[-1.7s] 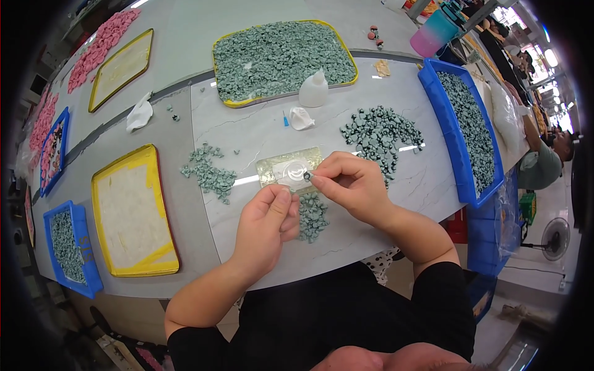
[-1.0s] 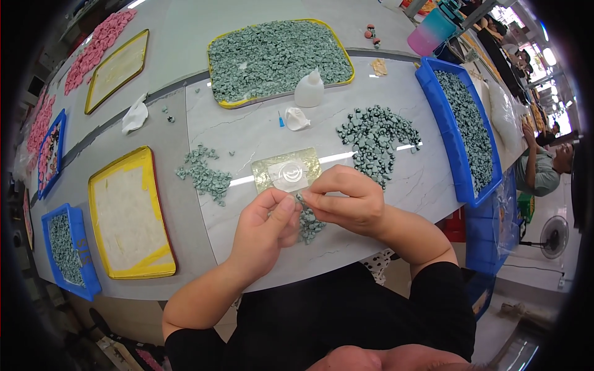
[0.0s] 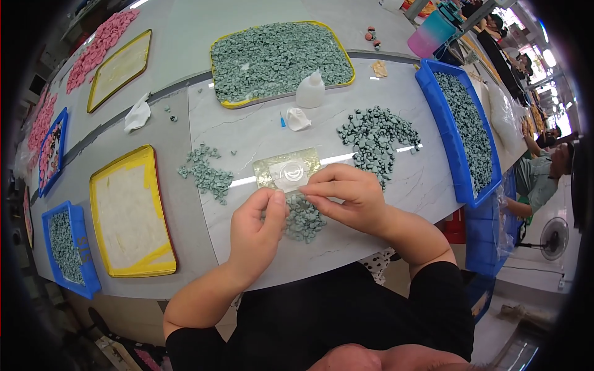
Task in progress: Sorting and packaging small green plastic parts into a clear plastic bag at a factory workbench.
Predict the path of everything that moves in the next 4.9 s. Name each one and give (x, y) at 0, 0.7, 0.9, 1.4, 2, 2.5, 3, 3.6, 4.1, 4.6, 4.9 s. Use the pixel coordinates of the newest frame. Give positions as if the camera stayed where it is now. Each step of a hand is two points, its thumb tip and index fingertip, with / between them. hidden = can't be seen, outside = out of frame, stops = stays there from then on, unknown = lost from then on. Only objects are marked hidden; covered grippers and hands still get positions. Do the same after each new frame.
small green and black plastic part: hidden hidden hidden hidden (305, 196) (290, 207) (299, 169) (290, 174) (294, 182) (286, 196) (292, 174)
left hand: (279, 194)/(283, 210) (294, 200)/(290, 204) (299, 202)/(295, 205) (299, 202)/(304, 209) (294, 206)/(301, 201) (289, 211)/(292, 207) (270, 192)/(273, 182) (267, 196)/(266, 187) (261, 194)/(265, 204) (266, 195)/(271, 214) (248, 187)/(259, 200)
right hand: (312, 198)/(304, 189) (312, 200)/(309, 191) (320, 199)/(313, 192) (359, 144)/(354, 136) (319, 196)/(312, 187) (305, 210)/(297, 203) (322, 184)/(307, 169) (313, 189)/(297, 172) (304, 191)/(302, 184) (296, 202)/(297, 198) (309, 187)/(299, 175)

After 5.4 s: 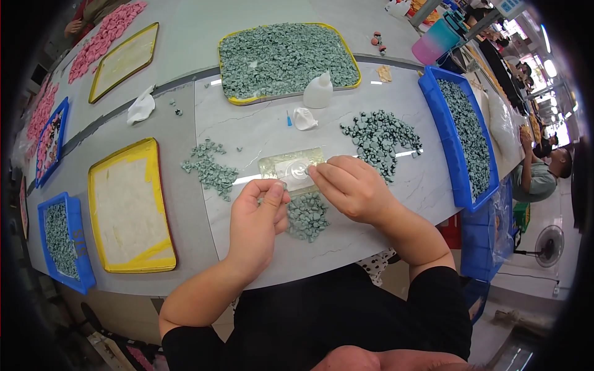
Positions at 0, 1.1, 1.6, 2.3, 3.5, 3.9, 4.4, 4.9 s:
small green and black plastic part: (307, 171) (300, 196) (304, 198) (309, 195) hidden hidden hidden hidden
small green and black plastic part: hidden hidden hidden hidden hidden (332, 168) (315, 190) (327, 165)
left hand: (276, 183)/(280, 188) (290, 188)/(294, 204) (296, 195)/(295, 206) (301, 189)/(301, 205) (300, 196)/(309, 197) (304, 194)/(313, 200) (309, 196)/(313, 194) (302, 188)/(314, 188)
right hand: (326, 183)/(320, 170) (316, 209)/(311, 195) (313, 203)/(310, 195) (318, 203)/(314, 193) (367, 154)/(365, 149) (339, 176)/(336, 162) (327, 201)/(322, 189) (344, 180)/(336, 166)

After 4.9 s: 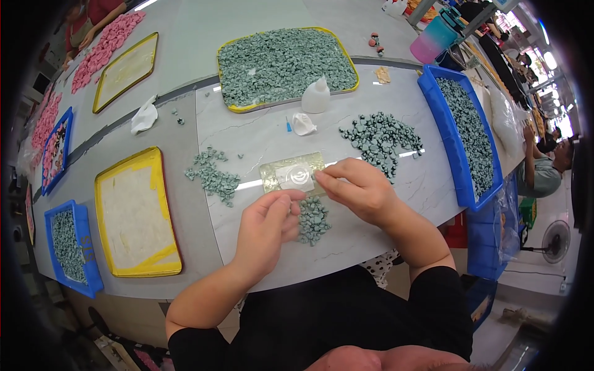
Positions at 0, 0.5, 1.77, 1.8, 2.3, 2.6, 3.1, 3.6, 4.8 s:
small green and black plastic part: (313, 175) (303, 175) (307, 192) (306, 192) (305, 199) (296, 199) (299, 197) hidden hidden
left hand: (290, 198)/(302, 197) (277, 193)/(282, 187) (288, 190)/(296, 208) (289, 190)/(296, 208) (294, 195)/(297, 213) (289, 199)/(292, 211) (293, 199)/(293, 211) (307, 199)/(308, 213) (325, 197)/(331, 201)
right hand: (331, 189)/(321, 176) (325, 191)/(312, 173) (316, 200)/(312, 190) (316, 201)/(312, 191) (319, 214)/(315, 199) (309, 209)/(305, 201) (314, 207)/(307, 196) (364, 149)/(362, 141) (365, 153)/(354, 141)

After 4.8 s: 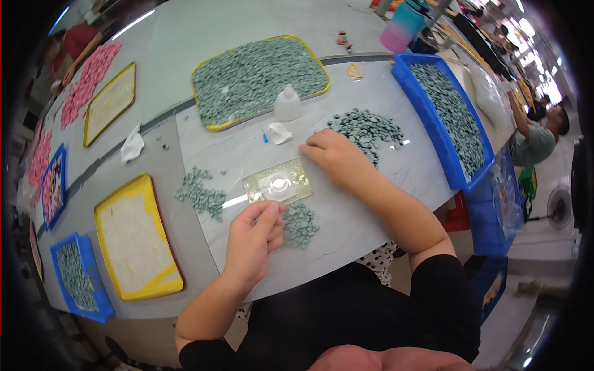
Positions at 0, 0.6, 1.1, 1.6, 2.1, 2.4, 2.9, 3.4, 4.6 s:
small green and black plastic part: hidden hidden hidden (256, 331) (248, 282) (265, 236) (256, 205) (253, 197) (251, 217)
left hand: (273, 207)/(282, 209) (406, 259)/(402, 254) (273, 364)/(282, 351) (246, 332)/(259, 324) (246, 290)/(252, 277) (246, 264)/(251, 253) (231, 232)/(242, 222) (234, 220)/(237, 215) (233, 218)/(243, 231)
right hand: (318, 158)/(305, 147) (431, 159)/(427, 152) (376, 316)/(374, 318) (276, 335)/(263, 341) (270, 291)/(252, 290) (283, 246)/(270, 239) (277, 215)/(261, 206) (273, 205)/(259, 196) (260, 221)/(252, 214)

